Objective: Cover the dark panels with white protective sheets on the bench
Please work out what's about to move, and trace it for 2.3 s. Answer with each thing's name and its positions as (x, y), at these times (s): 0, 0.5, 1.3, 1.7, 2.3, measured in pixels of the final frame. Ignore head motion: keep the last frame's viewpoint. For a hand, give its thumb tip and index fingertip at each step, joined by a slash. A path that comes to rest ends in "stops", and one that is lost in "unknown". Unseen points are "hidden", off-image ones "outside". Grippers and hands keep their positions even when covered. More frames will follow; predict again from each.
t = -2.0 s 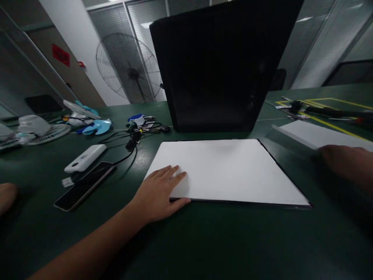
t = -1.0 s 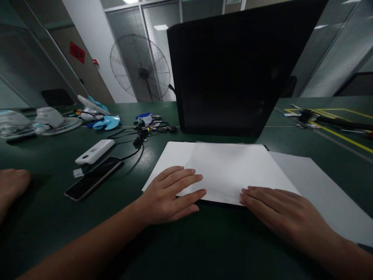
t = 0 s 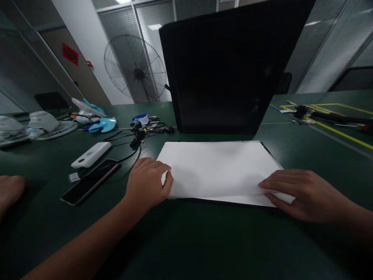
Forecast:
left hand: (170, 174)/(170, 172) (177, 179)/(170, 167) (172, 173)/(170, 163) (173, 174)/(169, 163) (175, 175)/(169, 163)
right hand: (271, 195)/(258, 189) (283, 173)/(274, 173) (272, 171)/(279, 177) (260, 208)/(243, 174) (261, 209)/(249, 203)

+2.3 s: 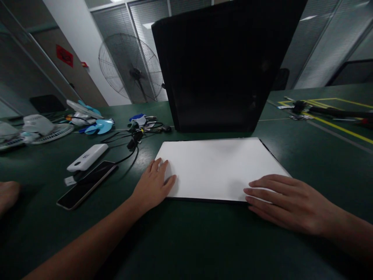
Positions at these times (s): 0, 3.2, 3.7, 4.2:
dark glossy flat panel: (224, 170) (351, 190) (289, 206) (238, 178)
left hand: (174, 175)/(168, 163) (307, 178)/(310, 176) (214, 197)/(228, 191) (209, 214)/(217, 197)

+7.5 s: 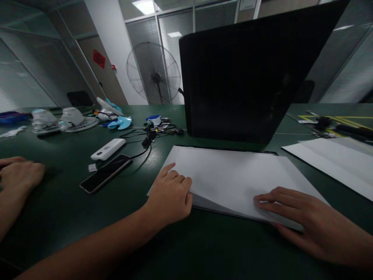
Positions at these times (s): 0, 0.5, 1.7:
opaque white sheet: (338, 162) (338, 162) outside
left hand: (187, 191)/(187, 192) (188, 168)/(183, 166) (188, 176)/(184, 164)
right hand: (277, 221)/(255, 205) (277, 217)/(258, 209) (328, 172)/(334, 168)

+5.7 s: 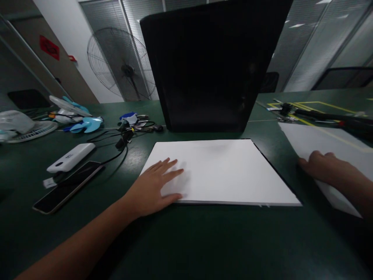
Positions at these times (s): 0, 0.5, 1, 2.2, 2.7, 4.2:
translucent white sheet: (332, 156) hidden hidden (211, 171) (213, 172) (206, 170)
left hand: (179, 194)/(181, 170) (183, 208)/(187, 182) (183, 208)/(187, 182) (180, 191)/(169, 163) (176, 183)/(164, 165) (179, 192)/(174, 170)

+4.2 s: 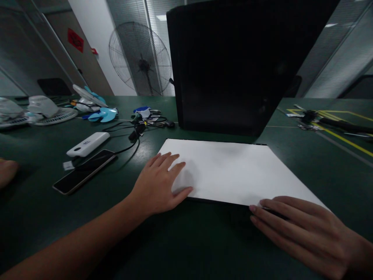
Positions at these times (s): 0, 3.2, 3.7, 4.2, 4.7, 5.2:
dark glossy flat panel: (223, 174) (336, 233) (253, 205) (227, 184) stops
translucent white sheet: hidden hidden hidden (299, 191) (229, 185) (229, 184)
opaque white sheet: hidden outside outside (342, 158) stops
left hand: (192, 191)/(187, 167) (253, 217)/(264, 213) (195, 228)/(213, 214) (203, 214)/(224, 208) (197, 211)/(202, 208) (192, 209)/(195, 201)
right hand: (285, 232)/(256, 225) (351, 196)/(351, 191) unknown

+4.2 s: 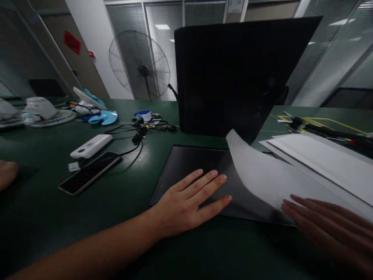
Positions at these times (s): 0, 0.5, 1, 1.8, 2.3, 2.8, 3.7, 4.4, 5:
translucent white sheet: (288, 183) (231, 181) (230, 181) (229, 180) (229, 180) hidden hidden hidden hidden
translucent white sheet: hidden hidden (288, 156) (322, 159) (254, 179) (234, 185) (229, 183) (223, 176) (223, 176)
opaque white sheet: (332, 162) (332, 162) (332, 162) (332, 162) (332, 162) (332, 162) (332, 162) (344, 163) (326, 151)
left hand: (210, 207)/(229, 199) (204, 205)/(208, 202) (199, 204)/(200, 197) (199, 215)/(206, 192) (199, 208)/(209, 193) (188, 184)/(181, 165) (191, 190)/(187, 172) (197, 209)/(204, 185) (196, 208)/(203, 187)
right hand: (315, 242)/(290, 218) (258, 212)/(241, 203) (294, 168)/(300, 170) (301, 167)/(305, 168) (255, 213)/(236, 209) (283, 169)/(293, 166) (273, 174)/(280, 164) (314, 166)/(315, 168) (330, 157)/(338, 161)

